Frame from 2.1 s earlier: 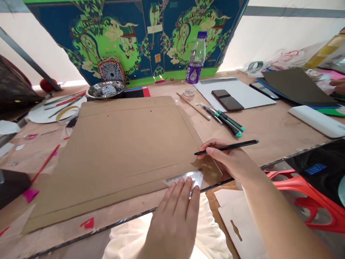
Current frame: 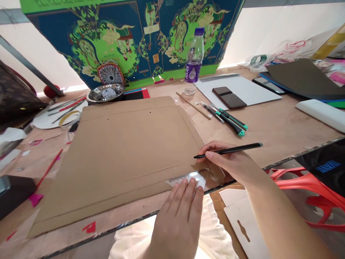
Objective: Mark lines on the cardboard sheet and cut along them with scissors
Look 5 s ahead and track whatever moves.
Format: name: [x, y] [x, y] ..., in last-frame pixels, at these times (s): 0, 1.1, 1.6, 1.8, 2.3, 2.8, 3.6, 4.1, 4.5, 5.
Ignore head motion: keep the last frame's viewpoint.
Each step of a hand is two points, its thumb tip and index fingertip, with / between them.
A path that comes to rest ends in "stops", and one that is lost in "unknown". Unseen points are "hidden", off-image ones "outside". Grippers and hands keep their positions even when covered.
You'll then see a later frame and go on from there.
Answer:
black pen: [229, 150] [225, 155] [195, 165] [195, 166] [198, 171] [216, 164] [228, 151] [227, 155] stops
clear plastic triangle ruler: [194, 179] [186, 182] [171, 185] [170, 185] [171, 185] [185, 181] [194, 177] stops
left hand: [191, 207]/[200, 190] [190, 208]/[200, 191] [190, 208]/[198, 189] [192, 208]/[199, 191] [190, 207]/[199, 193] [190, 207]/[199, 191] [203, 204]/[209, 188] [207, 204]/[209, 186] stops
right hand: [204, 152]/[200, 155] [199, 159]/[195, 162] [179, 175]/[176, 179] [179, 176]/[176, 180] [185, 177]/[183, 184] [202, 168]/[202, 174] [207, 158]/[204, 161] [207, 162]/[204, 166] [207, 160]/[203, 164] [206, 163]/[203, 167]

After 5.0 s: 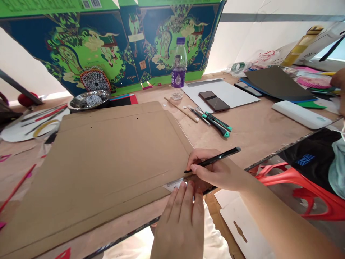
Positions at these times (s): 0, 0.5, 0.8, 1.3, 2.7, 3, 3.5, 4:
black pen: [212, 160] [209, 169] [217, 161] [234, 142] [209, 96] [204, 91] [202, 97] [198, 99]
clear plastic triangle ruler: [181, 183] [176, 185] [184, 182] [171, 229] hidden hidden hidden hidden
left hand: [193, 211]/[198, 193] [190, 212]/[198, 190] [192, 210]/[197, 192] [157, 222]/[173, 211] [116, 163]/[125, 146] [116, 158]/[126, 145] [117, 157]/[126, 146] [115, 156]/[125, 147]
right hand: [194, 169]/[190, 173] [192, 175]/[190, 180] [202, 170]/[202, 175] [214, 140]/[206, 145] [194, 98]/[196, 98] [198, 93]/[200, 91] [197, 102]/[198, 98] [192, 98]/[193, 94]

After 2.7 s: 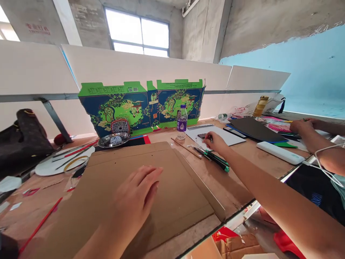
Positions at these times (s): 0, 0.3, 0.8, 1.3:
black pen: [209, 138] [204, 134] [203, 137] [200, 139]
left hand: [155, 184]/[162, 171] [151, 183]/[158, 172] [150, 182]/[156, 174] [149, 182]/[154, 175]

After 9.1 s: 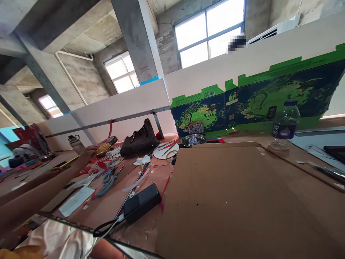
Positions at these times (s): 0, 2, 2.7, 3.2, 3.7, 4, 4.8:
woven hanging ornament with orange rim: [196, 129] [218, 107] [261, 179] [262, 209] [270, 201] [316, 198] [276, 188]

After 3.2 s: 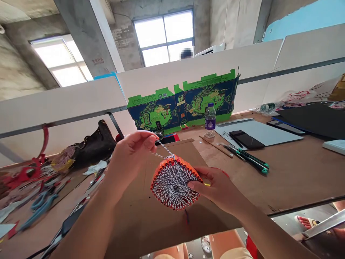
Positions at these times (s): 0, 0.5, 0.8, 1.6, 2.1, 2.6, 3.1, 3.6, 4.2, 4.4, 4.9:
woven hanging ornament with orange rim: [175, 183] [174, 176] [173, 166] [177, 166] [168, 165] [170, 166] [171, 154] [168, 152] [174, 160] [173, 163] [183, 153]
left hand: [160, 137]/[159, 140] [174, 125]/[173, 123] [173, 110]/[172, 108] [174, 106]/[176, 103] [169, 101]/[171, 98] [170, 102]/[171, 97] [160, 94]/[164, 89] [161, 97]/[165, 91] [162, 114]/[163, 111] [159, 118]/[160, 115] [150, 149]/[147, 146]
right hand: [188, 183]/[183, 179] [190, 183]/[187, 161] [197, 179]/[194, 155] [190, 177]/[183, 167] [184, 179]/[177, 173] [180, 185]/[175, 178] [182, 183]/[174, 179] [180, 175]/[188, 150] [191, 169]/[187, 165] [191, 172]/[186, 170] [200, 165]/[196, 163]

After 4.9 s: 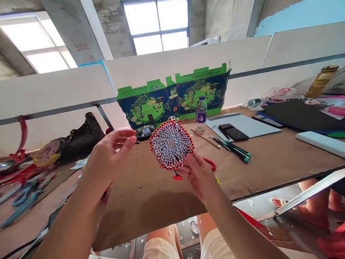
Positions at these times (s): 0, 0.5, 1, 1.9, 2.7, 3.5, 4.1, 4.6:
woven hanging ornament with orange rim: [171, 145] [169, 143] [171, 143] [163, 169] [147, 140] [171, 143] [174, 146] [168, 145]
left hand: [137, 140]/[135, 137] [175, 177]/[177, 183] [146, 172]/[148, 162] [144, 121]/[146, 117] [132, 62]/[139, 57] [143, 102]/[145, 91] [127, 100]/[130, 102] [127, 89]/[126, 102]
right hand: [187, 155]/[183, 154] [186, 154]/[181, 153] [192, 154]/[186, 151] [182, 173]/[177, 166] [170, 168]/[172, 147] [177, 159]/[177, 152] [182, 161]/[180, 151] [174, 161]/[175, 151]

